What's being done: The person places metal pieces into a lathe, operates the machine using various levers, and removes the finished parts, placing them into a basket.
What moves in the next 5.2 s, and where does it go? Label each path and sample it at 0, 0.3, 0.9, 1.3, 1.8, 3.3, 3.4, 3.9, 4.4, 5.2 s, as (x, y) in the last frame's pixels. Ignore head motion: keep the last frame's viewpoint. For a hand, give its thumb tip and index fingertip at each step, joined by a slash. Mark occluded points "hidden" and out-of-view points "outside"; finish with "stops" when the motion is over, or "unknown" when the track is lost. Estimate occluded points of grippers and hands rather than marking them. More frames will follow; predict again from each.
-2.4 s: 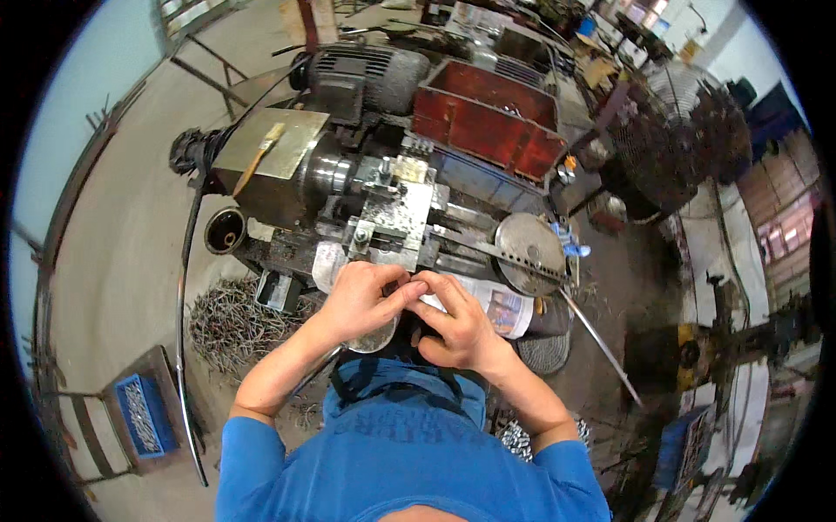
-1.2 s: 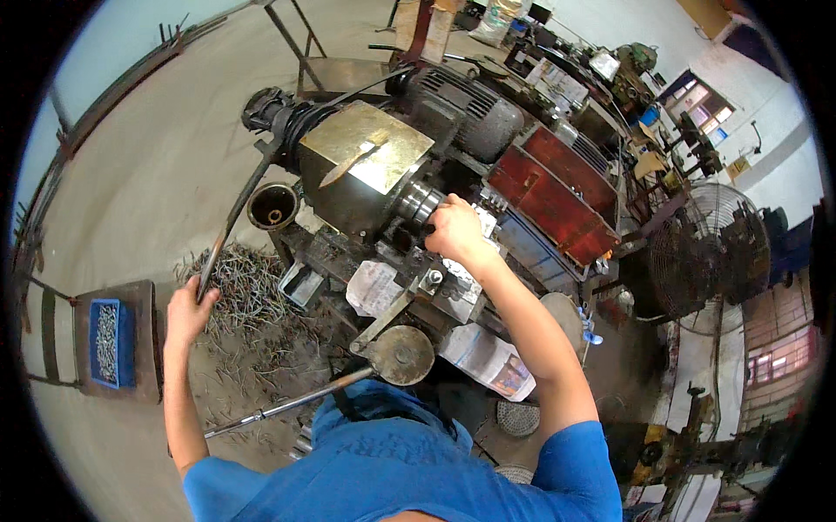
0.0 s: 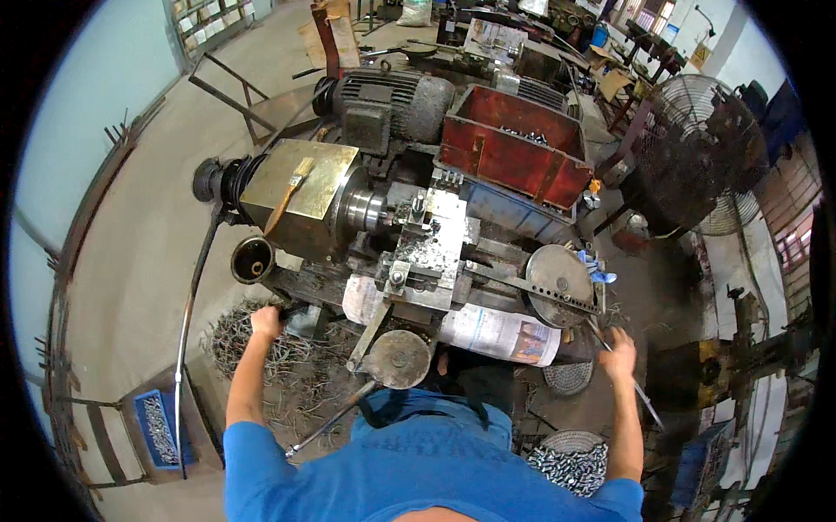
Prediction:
long bent black and chrome lever: (191, 303) (191, 303) (191, 303) (191, 303) (191, 303) (208, 288) (196, 283) (195, 260) (194, 272) (204, 343)
chrome feed lever on metal disc: (624, 372) (605, 387) (556, 396) (614, 378) (626, 377) stops
short black switch lever: (277, 315) (256, 340) (259, 340) (277, 316) (287, 321) hidden hidden hidden hidden hidden
lathe tool carriage: (431, 241) (423, 244) (412, 245) (421, 246) (428, 248) stops
left hand: (279, 324)/(274, 317) (263, 351)/(257, 347) (267, 349)/(264, 349) (288, 322)/(274, 314) (298, 329)/(284, 326) (214, 318)/(214, 319) (204, 318)/(206, 316) (200, 311)/(203, 308) (199, 317)/(198, 311) (434, 312)/(436, 330)
right hand: (605, 351)/(612, 332) (599, 401)/(609, 396) (538, 432)/(549, 426) (613, 390)/(627, 373) (574, 321)/(583, 296) (584, 262)/(587, 234) (602, 320)/(608, 299) (565, 456)/(570, 454) (563, 448)/(569, 445) (449, 358)/(437, 331)

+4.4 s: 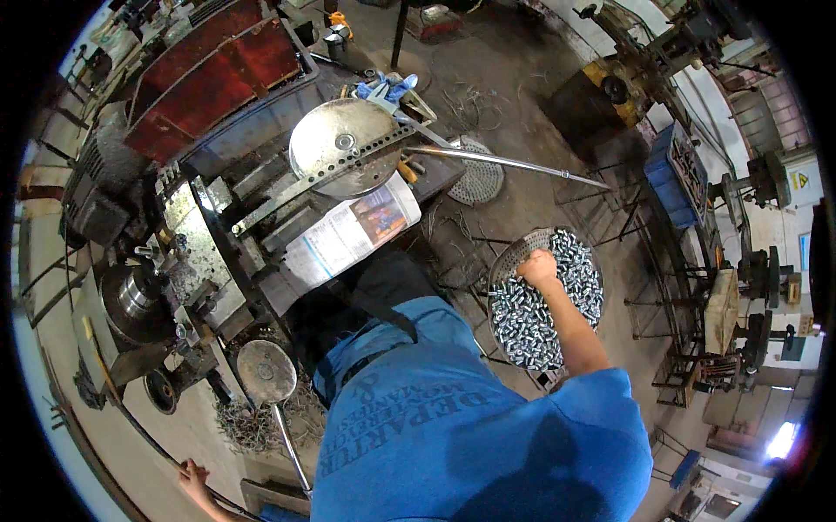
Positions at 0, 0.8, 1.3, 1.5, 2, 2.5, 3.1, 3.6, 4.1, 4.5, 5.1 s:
long bent black and chrome lever: (150, 441) (192, 488) (192, 488) (192, 488) (178, 465) (177, 478) (172, 470) stops
chrome feed lever on metal disc: (512, 162) (512, 162) (512, 162) (512, 162) hidden hidden hidden (515, 164) (467, 240) (462, 235) (509, 158)
short black switch lever: hidden hidden hidden hidden hidden hidden (226, 385) (223, 409) (243, 421) (241, 421) (224, 376)
lathe tool carriage: (199, 251) (199, 251) (199, 251) (199, 251) (199, 251) (199, 251) (199, 251) (237, 224) (218, 243) (212, 248) (228, 236)
small metal piece: hidden (253, 300) (222, 294) (212, 302) hidden hidden (157, 269) stops
left hand: (185, 462)/(182, 458) (216, 334)/(244, 336) (187, 338)/(209, 344) (172, 351)/(188, 349) (188, 481)/(179, 478) (193, 495)/(192, 495) (237, 386)/(228, 385) (232, 411)/(223, 410) (253, 426)/(249, 424) (251, 423)/(248, 421) (230, 374)/(231, 388)
right hand: (522, 269)/(526, 260) (270, 356)/(233, 349) (231, 365)/(206, 357) (219, 353)/(196, 346) (175, 274)/(171, 262) (177, 274)/(173, 261) (266, 207)/(239, 191) (524, 177)/(526, 167) (482, 283)/(491, 272) (486, 276)/(493, 260) (499, 172)/(502, 144)

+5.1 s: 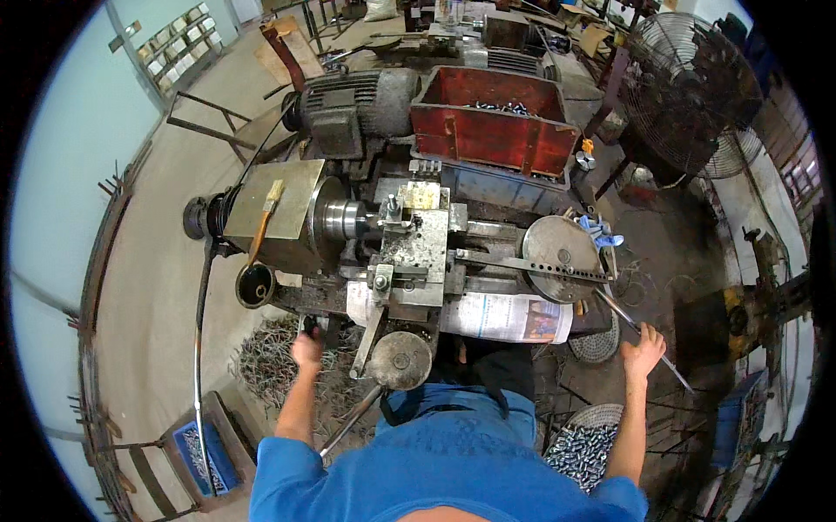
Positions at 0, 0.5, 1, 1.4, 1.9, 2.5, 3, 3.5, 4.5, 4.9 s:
long bent black and chrome lever: (199, 333) (199, 333) (213, 332) (222, 326) (213, 308) (204, 295) (212, 302) hidden hidden (218, 338)
short black switch lever: (310, 326) (288, 328) hidden hidden hidden hidden hidden hidden hidden hidden
small metal piece: hidden hidden hidden hidden hidden hidden hidden (413, 315) (395, 312) (386, 267)
left hand: (317, 329)/(305, 338) (300, 331)/(291, 326) (228, 352)/(214, 359) (234, 350)/(229, 356) (227, 335)/(227, 328) (217, 326)/(220, 322) (221, 346)/(211, 332) (404, 312)/(417, 316) (403, 326)/(388, 340) (323, 344)/(322, 324)
right hand: (632, 343)/(646, 324) (488, 261)/(481, 233) (377, 240)/(378, 233) (383, 230)/(387, 218) (549, 217)/(547, 183) (600, 430)/(605, 429) (601, 411)/(606, 410) (434, 364)/(436, 354) (413, 360)/(418, 351) (420, 364)/(419, 352)

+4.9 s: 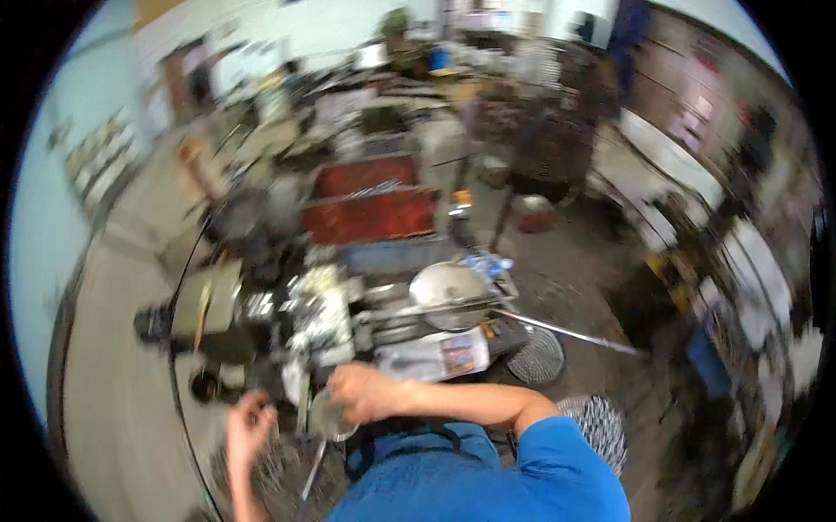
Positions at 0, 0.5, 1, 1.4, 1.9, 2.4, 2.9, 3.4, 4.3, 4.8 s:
long bent black and chrome lever: (180, 418) (184, 427) (183, 420) (154, 438) (165, 442) (165, 442) (165, 442) (165, 442) (165, 442) (190, 428)
chrome feed lever on metal disc: (568, 333) (568, 333) (568, 333) (568, 333) (568, 333) (573, 334) (508, 384) (529, 373) (553, 331) (553, 331)
short black switch lever: hidden hidden hidden hidden (258, 421) (241, 434) (259, 472) (239, 433) hidden hidden
lathe tool carriage: (323, 313) (323, 313) (323, 313) (323, 313) (323, 313) (344, 314) (325, 321) (324, 326) (325, 317) (325, 317)
small metal piece: (305, 344) (280, 301) (279, 302) (277, 302) (276, 303) (276, 303) (276, 303) (276, 303) (276, 303) hidden
left hand: (268, 413)/(263, 396) (205, 469)/(201, 464) (212, 468)/(198, 462) (153, 465)/(152, 462) (274, 431)/(260, 427) (251, 439)/(242, 434) (267, 477)/(269, 478) (247, 436)/(241, 437) (228, 420)/(220, 413) (214, 444)/(203, 454)
right hand: (352, 411)/(349, 402) (301, 319)/(299, 309) (298, 320)/(300, 311) (296, 318)/(298, 311) (408, 322)/(397, 304) (572, 342)/(578, 336) (518, 422)/(527, 414) (543, 400)/(554, 378) (318, 315)/(303, 300) (298, 315)/(295, 306)

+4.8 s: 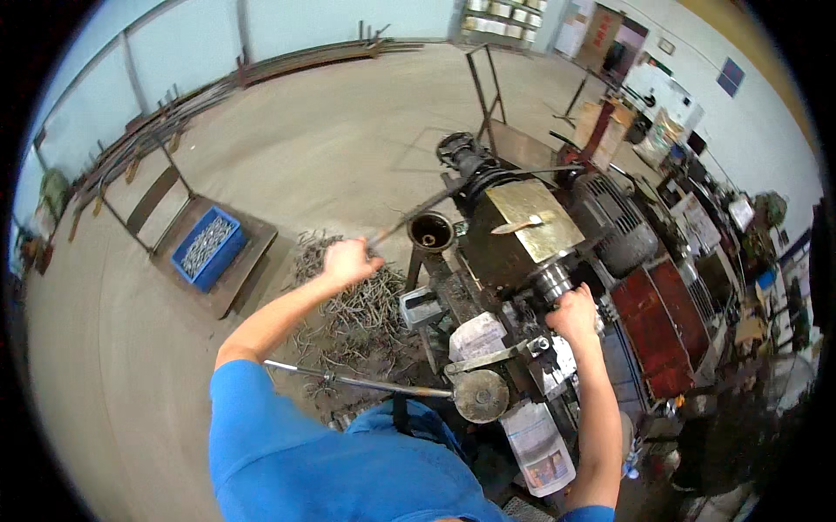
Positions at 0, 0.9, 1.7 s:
long bent black and chrome lever: (385, 232) (387, 224) (401, 193)
left hand: (380, 262)/(361, 250) (382, 241)/(376, 240) (379, 213)/(378, 217)
right hand: (555, 317)/(561, 309) (630, 419)/(646, 397) outside

